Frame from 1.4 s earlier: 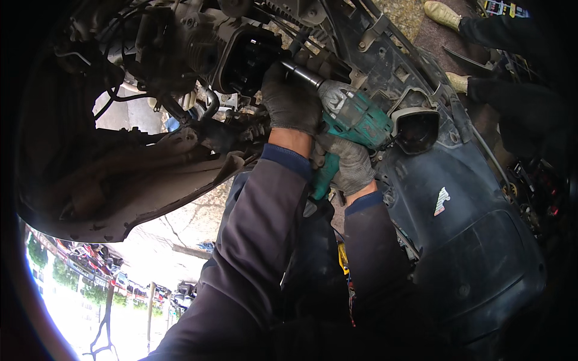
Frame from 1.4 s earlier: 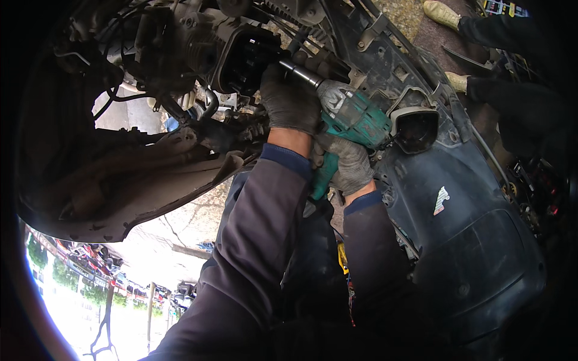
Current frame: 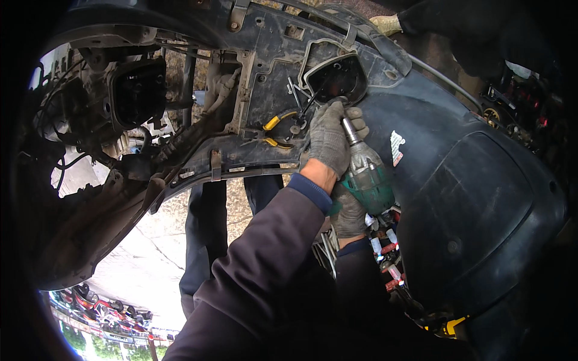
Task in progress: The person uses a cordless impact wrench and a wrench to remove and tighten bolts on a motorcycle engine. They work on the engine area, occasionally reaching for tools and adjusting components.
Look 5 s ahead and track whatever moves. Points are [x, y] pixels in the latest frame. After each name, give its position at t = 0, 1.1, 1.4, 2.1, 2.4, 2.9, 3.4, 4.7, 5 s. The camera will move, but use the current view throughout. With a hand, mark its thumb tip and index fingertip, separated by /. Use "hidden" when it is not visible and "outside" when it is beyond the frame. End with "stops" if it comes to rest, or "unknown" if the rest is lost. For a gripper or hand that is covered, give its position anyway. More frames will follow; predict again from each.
teal cordless impact wrench: [366, 179] [365, 175] [369, 172] [270, 142] [242, 128] stops
chrome deep socket: [349, 129] [354, 126] [360, 122] [202, 108] [180, 107] [174, 107] [183, 108] stops
left hand: [335, 102]/[346, 102] [337, 89]/[358, 99] [350, 95]/[365, 98] [220, 105]/[223, 100] [198, 105]/[201, 94] [175, 104]/[187, 92] [173, 106]/[180, 94] stops
right hand: [340, 186]/[339, 170] [346, 184]/[335, 169] [352, 182]/[342, 164] [254, 163]/[252, 164] [222, 154]/[222, 157] [221, 155]/[221, 159] [218, 157]/[220, 163] stops

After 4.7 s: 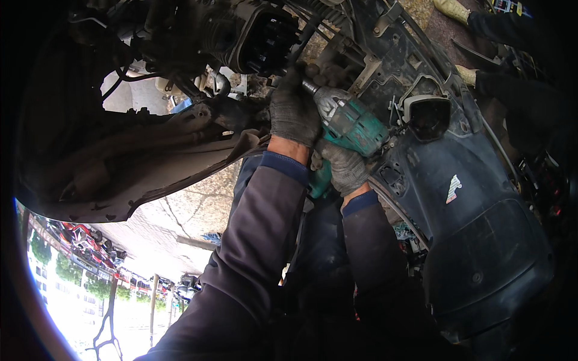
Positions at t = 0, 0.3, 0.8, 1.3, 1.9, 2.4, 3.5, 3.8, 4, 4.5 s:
teal cordless impact wrench: [349, 125] [349, 125] [345, 125] [344, 131] [339, 127] [343, 133] stops
chrome deep socket: [302, 82] [302, 81] [303, 83] [301, 82] [301, 83] [287, 77] [283, 76] stops
left hand: [288, 69]/[304, 64] [287, 68]/[303, 63] [285, 67]/[303, 64] [292, 71]/[309, 68] [292, 71]/[310, 73] [314, 76]/[319, 79] [305, 75]/[319, 78] [301, 74]/[316, 80] [299, 72]/[317, 77] [301, 72]/[316, 75]
right hand: [315, 142]/[315, 149] [318, 142]/[316, 150] [315, 142]/[313, 151] [316, 149]/[314, 145] [308, 152]/[306, 140] [308, 156]/[307, 145] [312, 156]/[308, 149] [312, 154]/[308, 142] [311, 154]/[307, 142] [308, 157]/[306, 150]

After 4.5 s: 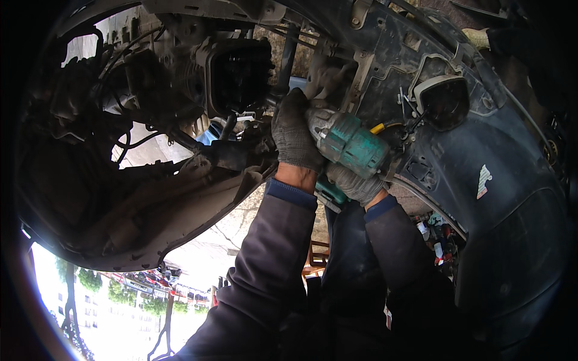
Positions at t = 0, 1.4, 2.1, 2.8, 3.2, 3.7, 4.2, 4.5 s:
teal cordless impact wrench: [349, 145] [353, 142] [360, 141] [361, 206] [354, 190] [351, 154] hidden hidden
chrome deep socket: [272, 101] [274, 100] [288, 95] [288, 166] [291, 162] [289, 156] [246, 197] [227, 177]
left hand: [290, 91]/[307, 89] [294, 87]/[305, 94] [313, 89]/[327, 89] [306, 168]/[305, 167] [298, 167]/[293, 169] [296, 163]/[288, 155] [248, 192]/[245, 190] [232, 175]/[223, 169]
right hand: [323, 172]/[321, 164] [324, 172]/[319, 169] [342, 168]/[332, 167] [352, 217]/[348, 189] [357, 187]/[345, 177] [353, 169]/[361, 155] [368, 161]/[368, 159] [335, 153]/[333, 143]

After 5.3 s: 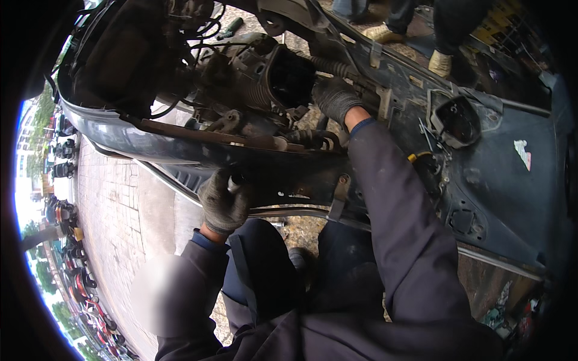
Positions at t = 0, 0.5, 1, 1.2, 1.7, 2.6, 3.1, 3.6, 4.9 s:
right hand: [315, 94]/[315, 94] [303, 99]/[304, 93] [322, 86]/[321, 86] [314, 75]/[316, 70] [318, 67]/[318, 60] [309, 68]/[308, 59] [422, 109]/[416, 101] [462, 110]/[462, 104] [327, 98]/[325, 97]

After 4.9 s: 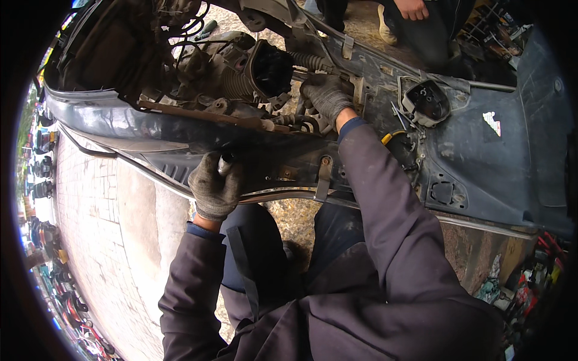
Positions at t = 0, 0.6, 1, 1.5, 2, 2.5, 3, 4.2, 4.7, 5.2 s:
right hand: [303, 89]/[302, 89] [292, 57]/[290, 49] [289, 56]/[285, 50] [291, 56]/[288, 50] [291, 56]/[289, 49] [292, 63]/[289, 52] [293, 65]/[289, 54] [294, 64]/[291, 54] [296, 70]/[289, 58] [291, 72]/[289, 61]

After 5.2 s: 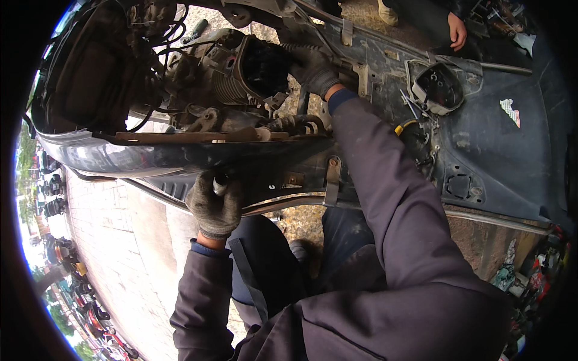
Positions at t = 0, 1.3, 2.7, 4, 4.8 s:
right hand: [287, 65]/[284, 53] [287, 52]/[282, 43] [282, 33]/[279, 30] [296, 45]/[286, 34] [302, 68]/[296, 56]

